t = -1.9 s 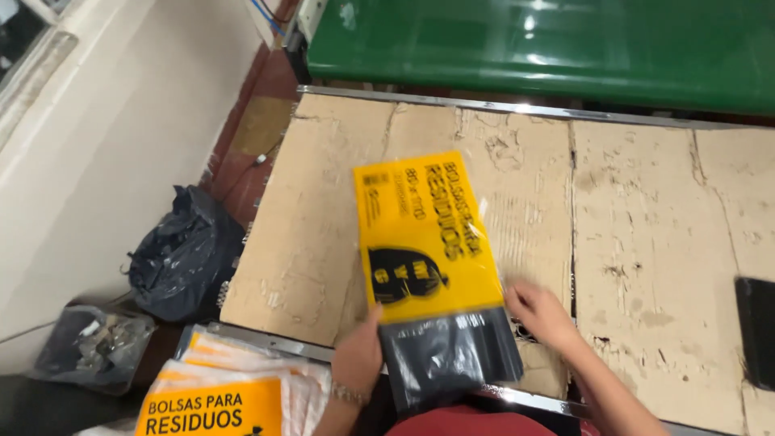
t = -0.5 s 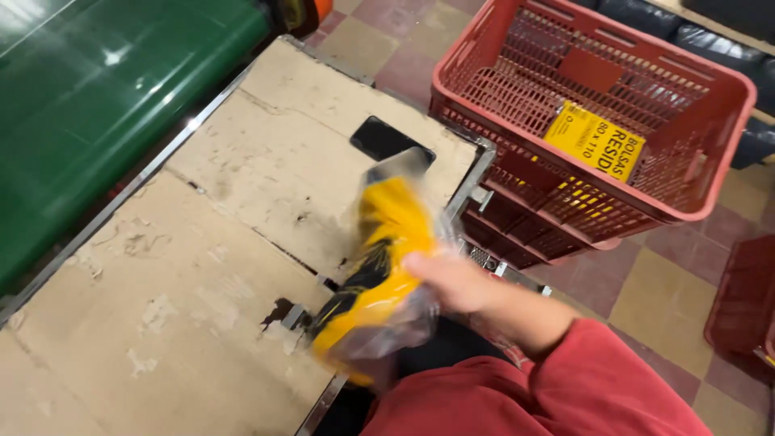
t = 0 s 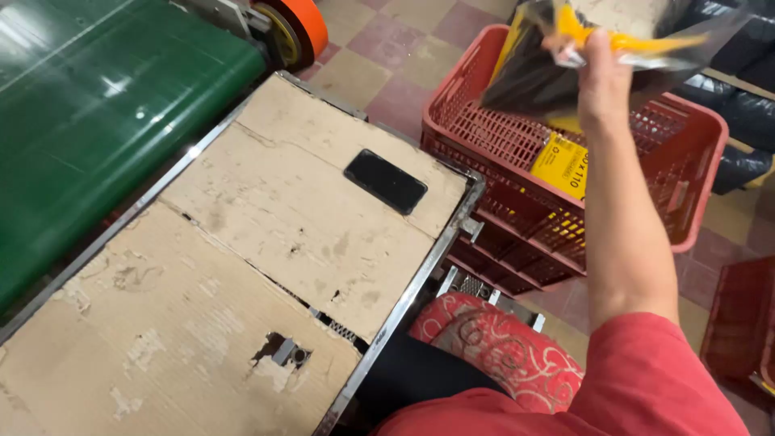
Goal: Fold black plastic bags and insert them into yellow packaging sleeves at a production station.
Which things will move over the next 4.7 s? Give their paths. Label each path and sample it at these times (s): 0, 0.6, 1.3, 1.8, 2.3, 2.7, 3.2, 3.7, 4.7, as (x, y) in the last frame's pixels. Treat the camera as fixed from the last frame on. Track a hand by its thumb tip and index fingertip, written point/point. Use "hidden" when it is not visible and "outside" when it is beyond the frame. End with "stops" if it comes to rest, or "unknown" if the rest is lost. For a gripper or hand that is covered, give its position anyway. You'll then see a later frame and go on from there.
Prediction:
yellow sleeve with black bags: (599, 61) (492, 141) hidden hidden hidden hidden hidden hidden hidden
right hand: (590, 39)/(582, 44) (380, 323)/(409, 314) (260, 312)/(261, 304) (267, 301)/(265, 296) (268, 300)/(266, 300) (269, 301)/(268, 301) (296, 283)/(284, 273) (295, 286)/(279, 280) (288, 287)/(289, 287)

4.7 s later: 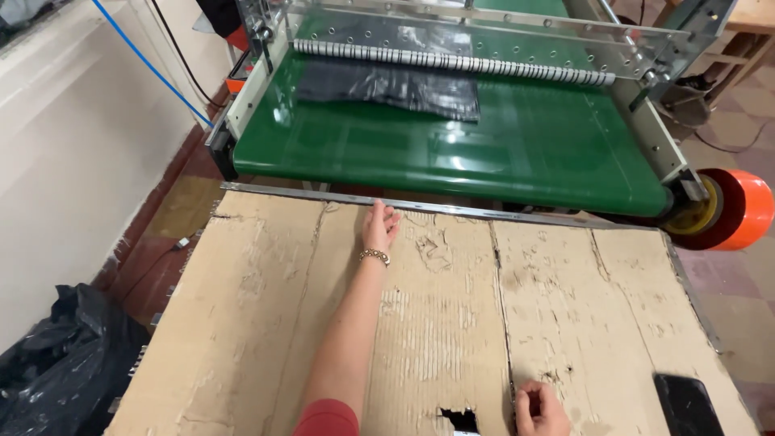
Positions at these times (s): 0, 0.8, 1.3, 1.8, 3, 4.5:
black plastic bags: (390, 80) (410, 328) hidden (398, 398) (350, 428) (379, 303)
left hand: (377, 200)/(385, 207) (289, 374)/(288, 346) outside (220, 409)/(190, 423) outside (350, 249)/(352, 237)
right hand: (522, 392)/(521, 393) (496, 371)/(539, 344) outside (535, 386)/(536, 377) outside (464, 209)/(471, 201)

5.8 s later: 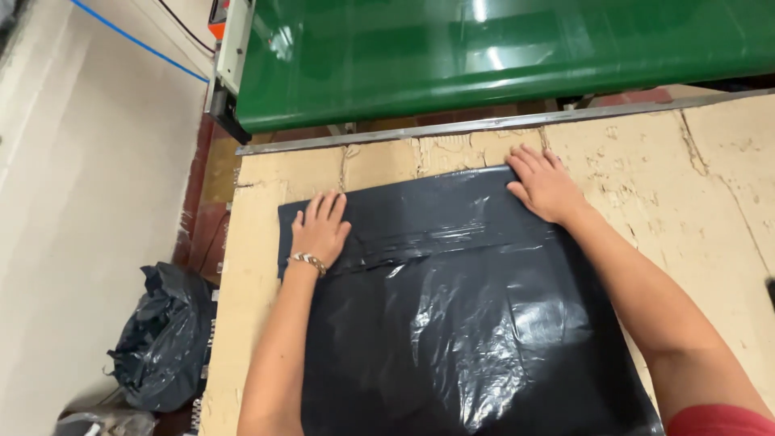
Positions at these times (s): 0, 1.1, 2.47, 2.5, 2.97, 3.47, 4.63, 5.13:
black plastic bags: (454, 309) (486, 345) (481, 329) (482, 329) (506, 353) (529, 341) hidden hidden
left hand: (345, 220)/(341, 194) (332, 393)/(338, 391) (381, 401)/(381, 392) (384, 404)/(382, 397) (426, 314)/(436, 336) (443, 318)/(426, 327) outside outside
right hand: (508, 183)/(508, 155) (647, 374)/(647, 375) (446, 411)/(442, 364) (441, 416)/(435, 374) (525, 408)/(505, 398) (559, 429)/(556, 396) unknown

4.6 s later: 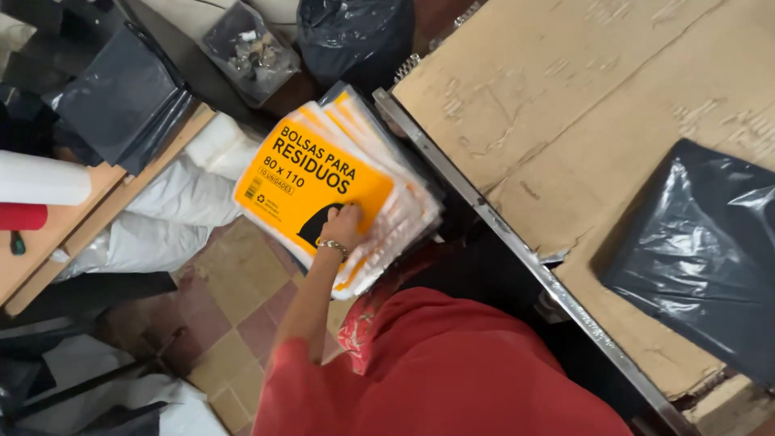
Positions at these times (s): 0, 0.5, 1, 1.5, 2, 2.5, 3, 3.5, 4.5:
black plastic bags: hidden hidden (711, 259) (703, 360) (692, 336) (672, 336) (675, 315) (610, 232) (605, 253)
yellow packaging sleeve: (312, 184) (306, 190) (290, 116) (650, 65) (657, 84) (642, 73) (639, 82) (637, 46) (655, 114)
left hand: (370, 236)/(360, 217) (357, 210)/(359, 210) (287, 109)/(293, 107) (670, 161)/(674, 161) (647, 195)/(636, 191) (643, 186)/(628, 180) (606, 189)/(625, 170) (520, 141)/(534, 114) (518, 199)/(548, 175)

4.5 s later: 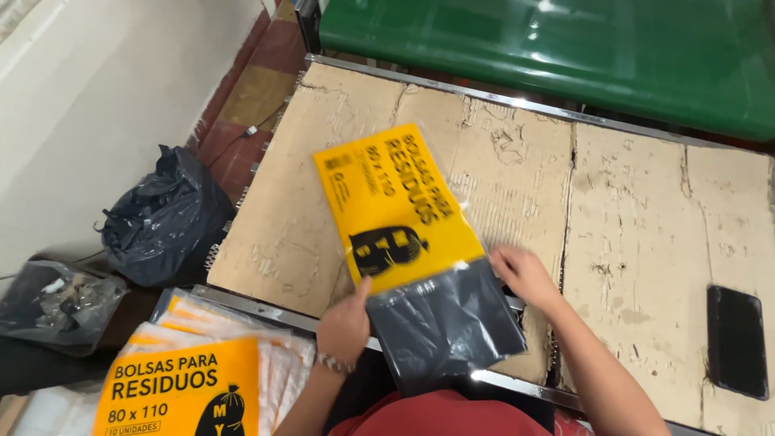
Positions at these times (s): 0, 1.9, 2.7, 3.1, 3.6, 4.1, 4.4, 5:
black plastic bags: (438, 309) outside hidden hidden hidden hidden hidden hidden
yellow packaging sleeve: (397, 208) outside hidden hidden hidden hidden hidden hidden
left hand: (359, 308)/(367, 278) (474, 362)/(470, 358) (443, 267)/(447, 252) (455, 206)/(462, 201) (455, 84)/(456, 94) (423, 89)/(431, 100) (410, 166)/(404, 151) (276, 227)/(271, 259)
right hand: (492, 257)/(501, 275) outside (576, 323)/(585, 351) (541, 237)/(546, 259) (538, 234)/(547, 254) (549, 233)/(546, 237) (557, 227)/(602, 212) outside

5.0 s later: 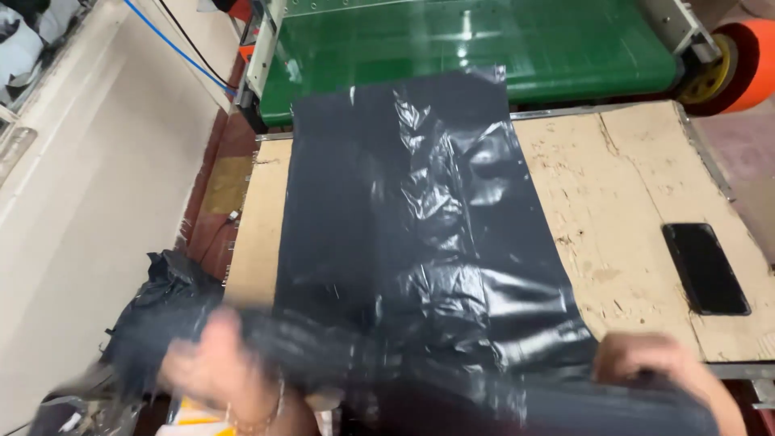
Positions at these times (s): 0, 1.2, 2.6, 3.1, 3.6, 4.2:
black plastic bags: (412, 248) (418, 202) (401, 174) (415, 196) (427, 202) (444, 198)
left hand: (237, 283)/(241, 312) (295, 312)/(289, 304) (285, 173)/(324, 175) (317, 186)/(304, 167) (340, 190)/(337, 177) (324, 293)/(329, 288)
right hand: (644, 435)/(615, 363) (561, 289)/(571, 272) (512, 149)/(525, 145) (519, 152)/(512, 144) (498, 169)/(501, 158) (555, 278)/(557, 281)

